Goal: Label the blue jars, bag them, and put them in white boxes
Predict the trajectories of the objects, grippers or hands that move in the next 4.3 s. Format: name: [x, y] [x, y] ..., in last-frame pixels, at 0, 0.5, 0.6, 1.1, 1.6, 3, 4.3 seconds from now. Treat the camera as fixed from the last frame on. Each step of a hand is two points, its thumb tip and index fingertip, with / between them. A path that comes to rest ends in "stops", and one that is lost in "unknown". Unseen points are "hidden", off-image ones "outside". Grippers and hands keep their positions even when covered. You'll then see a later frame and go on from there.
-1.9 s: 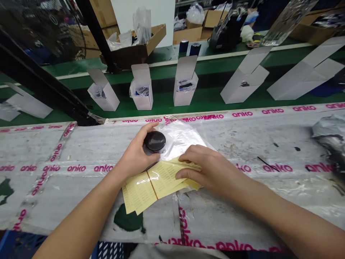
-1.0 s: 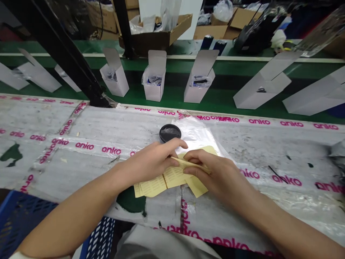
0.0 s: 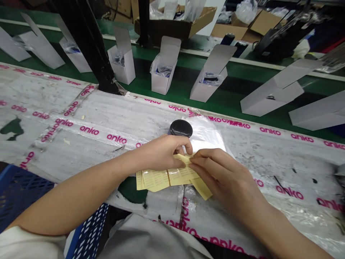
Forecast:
blue jar with black lid: [181, 130] [181, 130] [181, 130] [181, 130] [189, 140] [193, 141] [194, 141]
bundle of yellow label sheets: [172, 176] [173, 177] [174, 176] [179, 171] stops
left hand: [185, 165]/[189, 156] [190, 166]/[193, 156] [189, 166]/[195, 155] [178, 146]/[173, 120] [192, 151]/[198, 125] [191, 150]/[202, 127] [195, 150]/[201, 128]
right hand: [198, 165]/[189, 164] [195, 159]/[192, 166] [195, 159]/[193, 166] [210, 145]/[209, 140] [212, 154]/[198, 154] [219, 151]/[203, 155] [219, 152]/[194, 146]

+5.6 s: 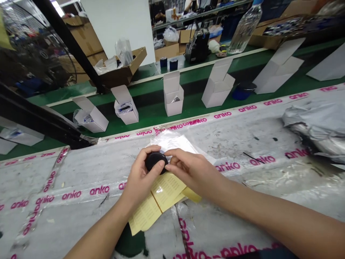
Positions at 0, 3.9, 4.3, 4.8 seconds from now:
blue jar with black lid: [156, 162] [142, 151] stops
small clear plastic bag: hidden [157, 172] [161, 170] [161, 178]
left hand: [163, 160]/[160, 149] [153, 171]/[150, 158] [161, 169]/[154, 154] [148, 174]/[144, 176]
right hand: [168, 166]/[161, 158] [166, 167]/[162, 155] [166, 157]/[166, 153] [167, 149]/[172, 154]

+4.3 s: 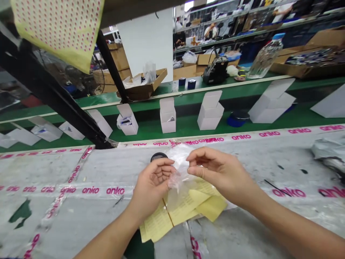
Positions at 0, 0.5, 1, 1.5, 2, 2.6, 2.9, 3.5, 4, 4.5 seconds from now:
blue jar with black lid: [159, 158] [159, 158] [159, 158] [159, 158] [153, 162] [144, 160] [141, 161] [142, 111] [143, 120] [139, 122]
small clear plastic bag: [181, 180] [182, 188] [156, 195] [156, 167] [148, 162] [142, 163] [137, 163] [140, 111] [141, 120] [138, 122]
left hand: [180, 178]/[173, 163] [171, 180]/[165, 182] [156, 173]/[150, 178] [150, 158]/[150, 160] [155, 171]/[152, 146] [147, 157]/[147, 152] [135, 153]/[137, 149] [143, 153]/[144, 147] [150, 159]/[152, 152] [156, 161]/[157, 160]
right hand: [187, 168]/[186, 164] [190, 160]/[194, 166] [171, 177]/[167, 172] [172, 157]/[168, 161] [154, 162]/[153, 151] [149, 154]/[147, 156] [139, 174]/[137, 150] [146, 117]/[143, 105] [144, 127]/[142, 124] [146, 133]/[139, 121]

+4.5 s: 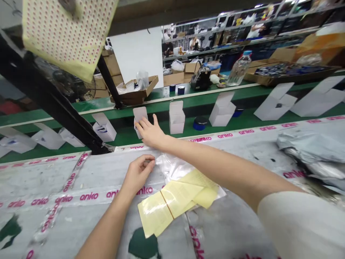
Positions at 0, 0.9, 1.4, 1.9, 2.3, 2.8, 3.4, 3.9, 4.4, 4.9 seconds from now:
blue jar with black lid: [200, 123] [200, 123] [200, 123] [200, 123] [200, 123] [200, 123] [179, 139] [170, 165] [164, 165] [171, 167]
bundle of yellow label sheets: [177, 201] [172, 204] [156, 212] [172, 208] [174, 203] [177, 197] [174, 201] stops
left hand: [154, 161]/[155, 161] [180, 189]/[176, 181] [179, 197]/[176, 189] [182, 197]/[180, 187] [180, 192]/[180, 180] [180, 186]/[179, 181] [170, 171]/[166, 158] [182, 178]/[171, 154] [175, 174]/[159, 145] [176, 177]/[163, 145]
right hand: [143, 137]/[136, 125] [185, 185]/[177, 191] unknown

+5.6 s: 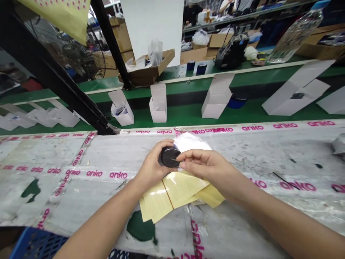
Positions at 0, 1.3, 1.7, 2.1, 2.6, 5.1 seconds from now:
blue jar with black lid: [170, 157] [171, 157] [171, 157] [171, 157] [171, 156] [157, 149]
left hand: [182, 169]/[174, 147] [181, 168]/[175, 147] [182, 168]/[174, 146] [179, 169]/[175, 145] [172, 156]/[173, 145] unknown
right hand: [177, 164]/[176, 162] [177, 164]/[174, 162] [178, 163]/[173, 161] [177, 163]/[173, 159] [174, 155]/[175, 147] unknown

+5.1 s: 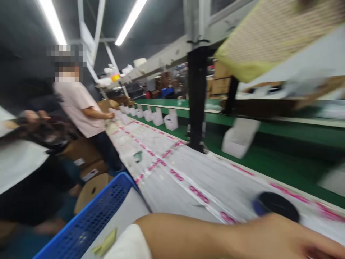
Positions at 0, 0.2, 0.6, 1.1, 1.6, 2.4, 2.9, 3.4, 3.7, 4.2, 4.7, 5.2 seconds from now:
blue jar with black lid: [276, 208] [276, 208] [276, 208] [276, 208] [279, 206] [260, 185] [218, 116] hidden hidden hidden hidden hidden
blue jar with black lid: outside outside outside outside outside outside outside outside outside outside [336, 238] [321, 232]
small clear plastic bag: hidden outside outside [278, 213] [281, 204] [260, 186] [218, 116] hidden hidden hidden hidden hidden

